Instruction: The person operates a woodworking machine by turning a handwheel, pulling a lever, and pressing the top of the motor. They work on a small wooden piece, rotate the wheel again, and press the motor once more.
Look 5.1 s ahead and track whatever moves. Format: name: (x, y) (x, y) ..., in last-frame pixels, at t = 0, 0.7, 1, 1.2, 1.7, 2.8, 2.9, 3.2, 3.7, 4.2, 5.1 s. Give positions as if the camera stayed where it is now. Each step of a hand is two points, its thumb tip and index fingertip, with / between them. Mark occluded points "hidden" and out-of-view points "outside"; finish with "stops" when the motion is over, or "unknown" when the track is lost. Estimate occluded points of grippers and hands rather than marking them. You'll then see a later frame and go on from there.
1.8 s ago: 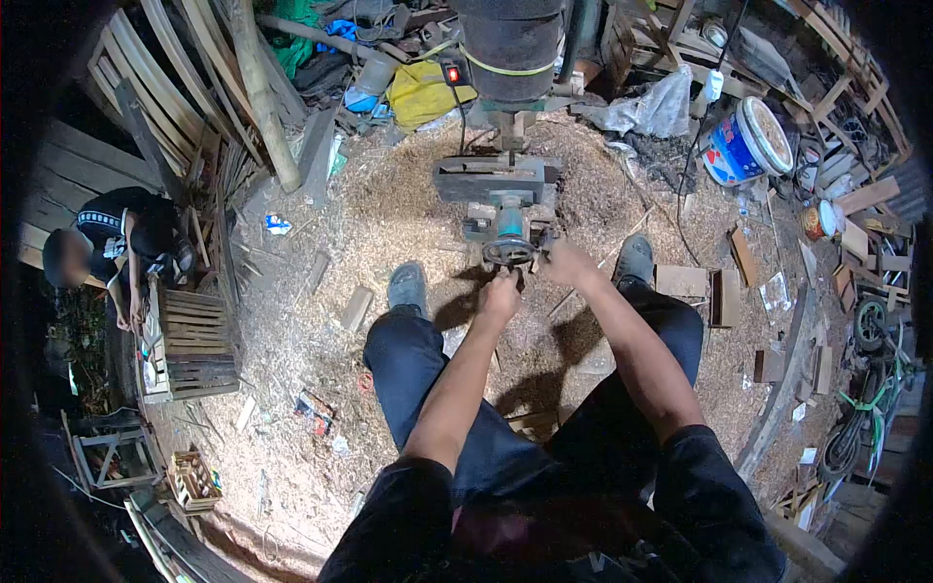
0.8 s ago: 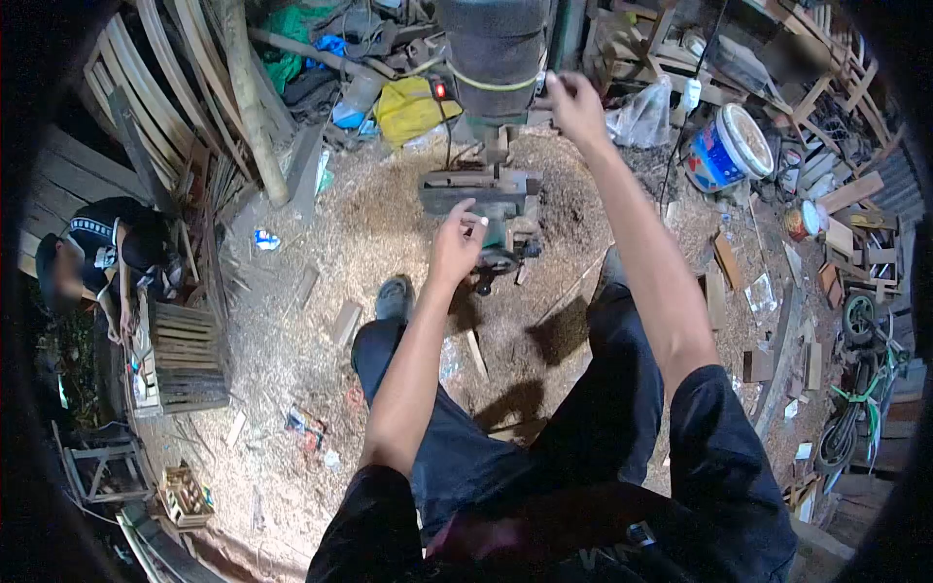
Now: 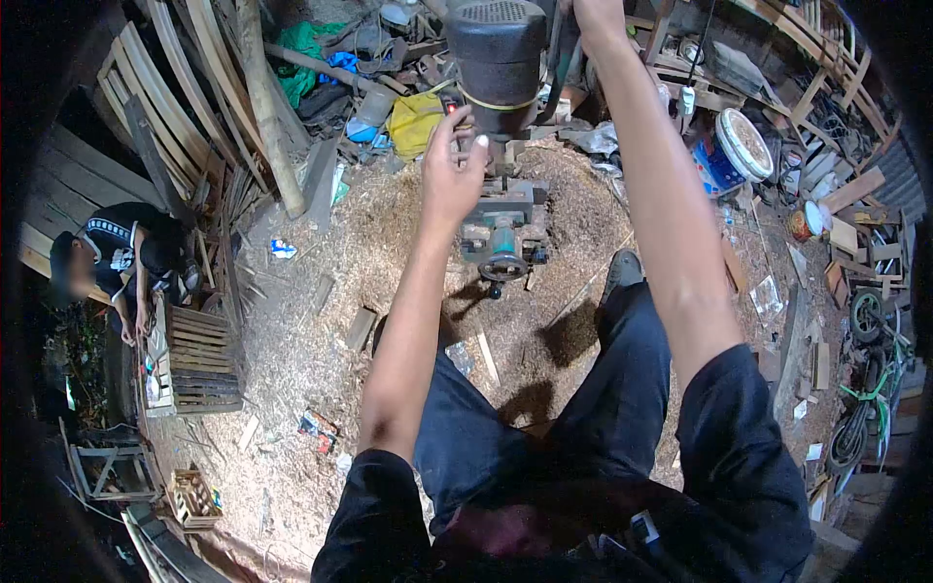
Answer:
green feed lever with black grip: (566, 51) (578, 80) (575, 103) (583, 130) (558, 144) (543, 95) (543, 95) (543, 95) (543, 95) (543, 95) (562, 21)
dark grey motor head: (497, 61) (497, 67) (500, 71) (502, 81) (500, 101) (501, 99) (501, 99) (501, 99) (501, 99) (501, 99) (506, 50)
left hand: (483, 140)/(469, 109) (494, 230)/(484, 210) (498, 256)/(493, 240) (504, 253)/(497, 239) (487, 225)/(485, 211) (514, 267)/(499, 255) (516, 266)/(499, 254) (522, 262)/(502, 252) (520, 261)/(501, 251) (475, 153)/(458, 142) (513, 24)/(483, 3)
right hand: outside (596, 22)/(581, 50) (596, 69)/(586, 97) (593, 96)/(587, 119) (596, 176)/(589, 186) (539, 260)/(553, 255) (537, 259)/(553, 255) (532, 256)/(545, 253) (559, 289)/(568, 294) (565, 121)/(576, 121) outside

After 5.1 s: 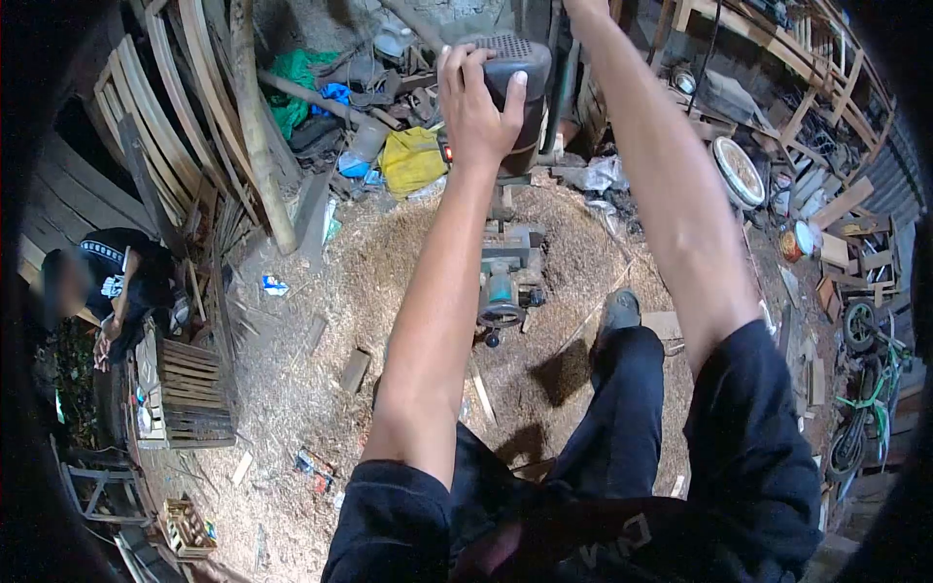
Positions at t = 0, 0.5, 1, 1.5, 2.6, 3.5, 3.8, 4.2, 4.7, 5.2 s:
green feed lever with black grip: (567, 66) (576, 116) (585, 189) (579, 226) (557, 47) (557, 47) (557, 47) (562, 74) (577, 123) (582, 226)
dark grey motor head: (507, 95) (498, 107) (501, 119) (499, 125) (502, 102) (502, 102) (502, 92) (499, 95) (495, 106) (501, 129)
left hand: (520, 73)/(489, 49) (521, 143)/(485, 94) (504, 242)/(486, 216) (483, 324)/(474, 309) (498, 316)/(477, 296) (508, 93)/(460, 50) (521, 73)/(498, 47) (519, 85)/(495, 56) (516, 176)/(492, 133) (502, 274)/(481, 248)
right hand: outside (600, 34)/(575, 62) (609, 172)/(592, 193) (603, 218)/(584, 229) (519, 320)/(524, 316) (571, 106)/(565, 113) (555, 59)/(539, 82) outside/(562, 5) (603, 48)/(573, 65) (603, 245)/(584, 253)

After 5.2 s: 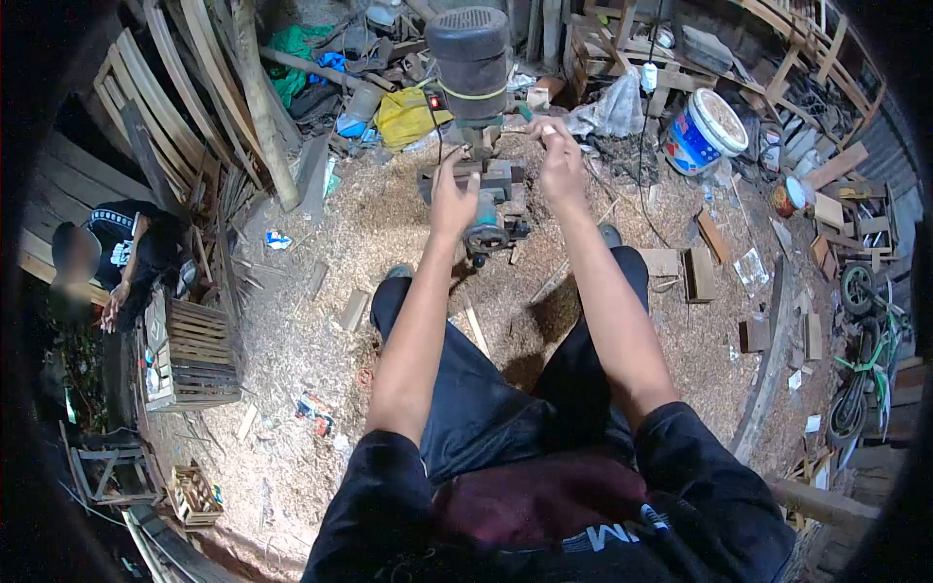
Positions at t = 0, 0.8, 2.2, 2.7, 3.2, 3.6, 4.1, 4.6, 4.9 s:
green feed lever with black grip: (536, 125) (515, 39) (515, 39) (515, 39) (514, 12) (516, 27) (521, 43) (523, 48) (527, 55)
dark grey motor head: (469, 61) (469, 47) (469, 47) (474, 34) (476, 38) (479, 44) (470, 50) stops
left hand: (475, 175)/(457, 156) (476, 253)/(469, 245) (461, 154)/(446, 136) (478, 20)/outside (479, 24)/(441, 2) (477, 37)/(440, 10) (466, 80)/(440, 60) (463, 139)/(448, 118) (463, 161)/(452, 143)
right hand: (549, 129)/(535, 140) (522, 221)/(534, 222) (516, 153)/(521, 162) (529, 36)/(523, 47) outside outside outside/(522, 2) (538, 12)/(530, 36) (543, 46)/(537, 67)

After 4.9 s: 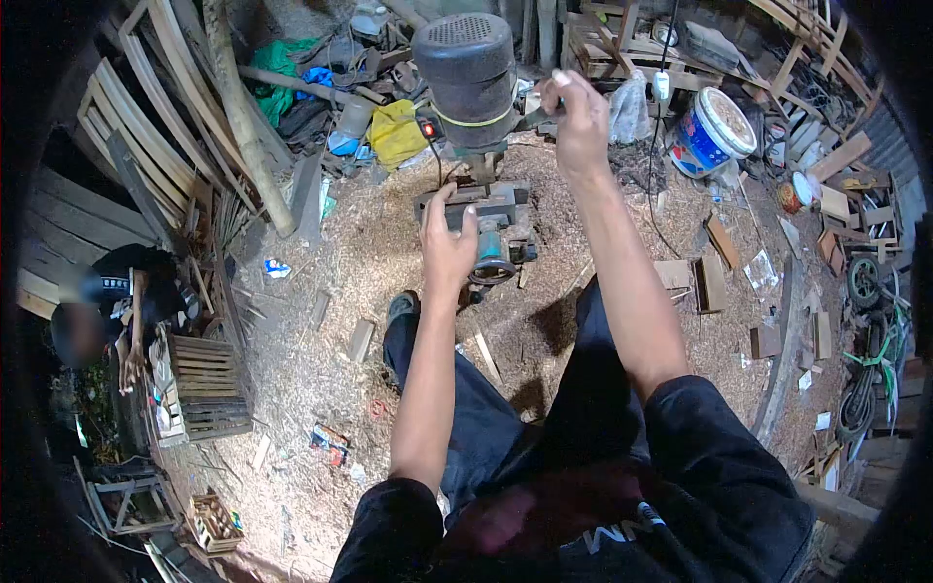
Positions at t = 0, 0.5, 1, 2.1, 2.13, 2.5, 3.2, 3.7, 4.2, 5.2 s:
green feed lever with black grip: (548, 105) (537, 149) (546, 144) (520, 39) (520, 39) (520, 39) (520, 39) (518, 6) (528, 34) (540, 94)
dark grey motor head: (466, 76) (467, 82) (466, 75) (464, 57) (464, 57) (464, 57) (464, 57) (469, 55) (468, 66) (467, 68)
left hand: (468, 209)/(454, 188) (451, 232)/(441, 217) (476, 275)/(467, 261) (471, 300)/(473, 300) (472, 300)/(473, 300) (475, 297)/(472, 298) (466, 56)/(427, 28) (481, 33)/(455, 16) (484, 47)/(457, 23) (497, 124)/(453, 49)
right hand: (560, 77)/(552, 104) (563, 178)/(560, 194) (566, 137)/(547, 131) (498, 304)/(501, 297) (500, 303)/(503, 296) (512, 299)/(516, 291) (543, 82)/(539, 79) outside outside (537, 58)/(536, 83)

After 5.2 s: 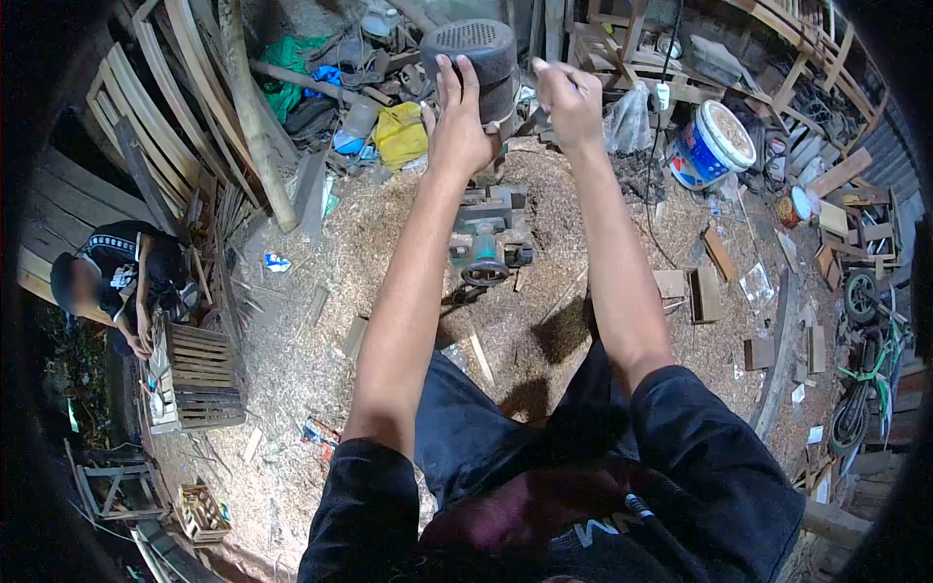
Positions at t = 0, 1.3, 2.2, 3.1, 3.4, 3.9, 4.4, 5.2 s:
green feed lever with black grip: (539, 99) (521, 61) (521, 61) (521, 61) (521, 61) (521, 61) (521, 61) (539, 55)
left hand: (498, 127)/(459, 54) (456, 278)/(452, 275) (454, 302)/(449, 296) (460, 294)/(455, 305) (461, 289)/(450, 296) (458, 158)/(427, 139) (495, 46)/(450, 22) (493, 84)/(443, 37)
right hand: (537, 65)/(536, 89) (521, 308)/(530, 303) (488, 301)/(492, 293) (506, 295)/(508, 289) (505, 294)/(506, 287) (535, 151)/(536, 155) outside/(522, 22) outside

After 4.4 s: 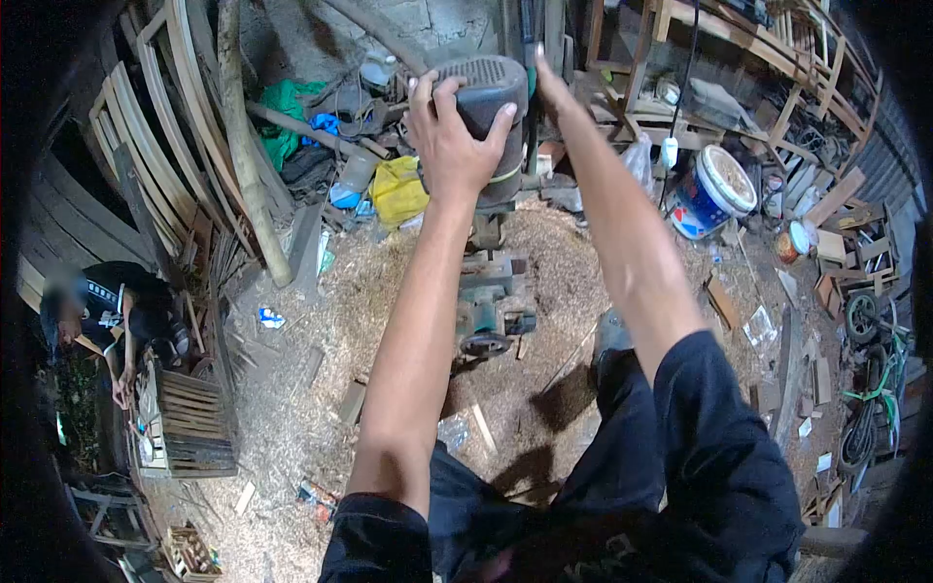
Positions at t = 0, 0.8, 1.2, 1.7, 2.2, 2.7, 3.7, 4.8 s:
green feed lever with black grip: (532, 80) (551, 118) (549, 138) (554, 170) (561, 218) (558, 230) (532, 129) (532, 129)
dark grey motor head: (481, 124) (478, 135) (476, 136) (478, 145) (480, 149) (478, 139) stops
left hand: (508, 110)/(458, 80) (506, 157)/(450, 98) (520, 175)/(457, 112) (500, 174)/(466, 121) (506, 172)/(466, 127) (502, 178)/(463, 127) (461, 371)/(449, 371) (447, 302)/(435, 292)
right hand: (533, 49)/(528, 75) (546, 18)/(534, 47) (544, 38)/(545, 71) (571, 104)/(563, 137) (570, 232)/(582, 252) (571, 252)/(572, 268) (493, 381)/(500, 375) (518, 291)/(526, 294)

